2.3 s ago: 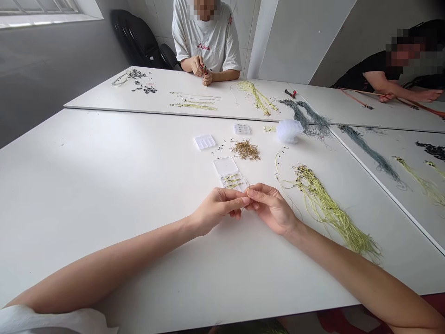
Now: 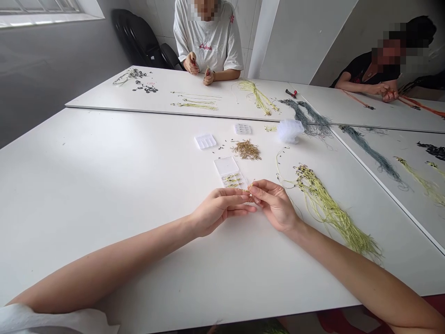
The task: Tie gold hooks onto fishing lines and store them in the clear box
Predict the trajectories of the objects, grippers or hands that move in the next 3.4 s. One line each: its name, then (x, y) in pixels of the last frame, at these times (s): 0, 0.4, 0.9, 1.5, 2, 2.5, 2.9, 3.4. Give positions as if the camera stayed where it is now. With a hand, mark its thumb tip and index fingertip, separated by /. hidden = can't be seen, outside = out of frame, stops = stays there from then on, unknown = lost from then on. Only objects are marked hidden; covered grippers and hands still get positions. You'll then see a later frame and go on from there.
left hand: (249, 196)/(256, 197) (248, 191)/(258, 200) (245, 185)/(250, 207) (245, 186)/(255, 204) (244, 185)/(251, 202) (243, 185)/(250, 182) (245, 186)/(254, 189) (243, 188)/(252, 191)

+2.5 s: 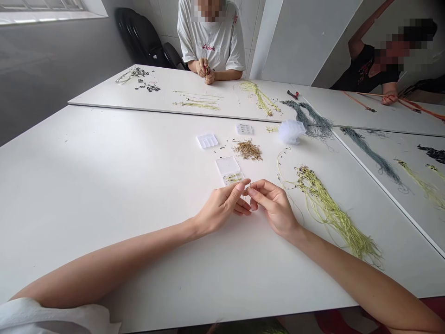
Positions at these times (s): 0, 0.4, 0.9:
left hand: (245, 184)/(252, 182) (247, 185)/(256, 189) (245, 187)/(254, 191)

